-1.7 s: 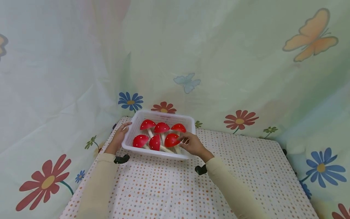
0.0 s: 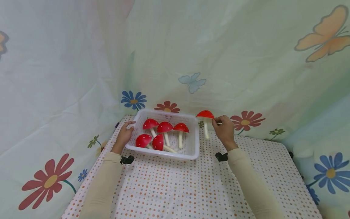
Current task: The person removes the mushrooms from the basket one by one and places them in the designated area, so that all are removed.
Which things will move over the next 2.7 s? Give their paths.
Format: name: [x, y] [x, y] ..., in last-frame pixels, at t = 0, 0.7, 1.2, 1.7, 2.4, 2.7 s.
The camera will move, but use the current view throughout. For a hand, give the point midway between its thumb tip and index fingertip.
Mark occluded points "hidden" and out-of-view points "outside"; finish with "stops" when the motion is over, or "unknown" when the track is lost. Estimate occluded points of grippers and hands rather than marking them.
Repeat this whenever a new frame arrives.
red-capped toy mushroom: [206, 119] [209, 132] [204, 135] stops
right hand: [221, 121] [223, 135] [224, 134] [200, 123] [189, 130] [190, 127]

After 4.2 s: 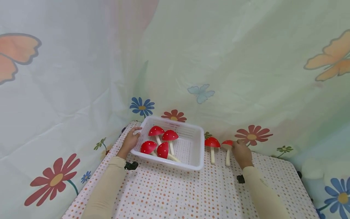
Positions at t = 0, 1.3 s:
right hand: [241, 147] [188, 130]

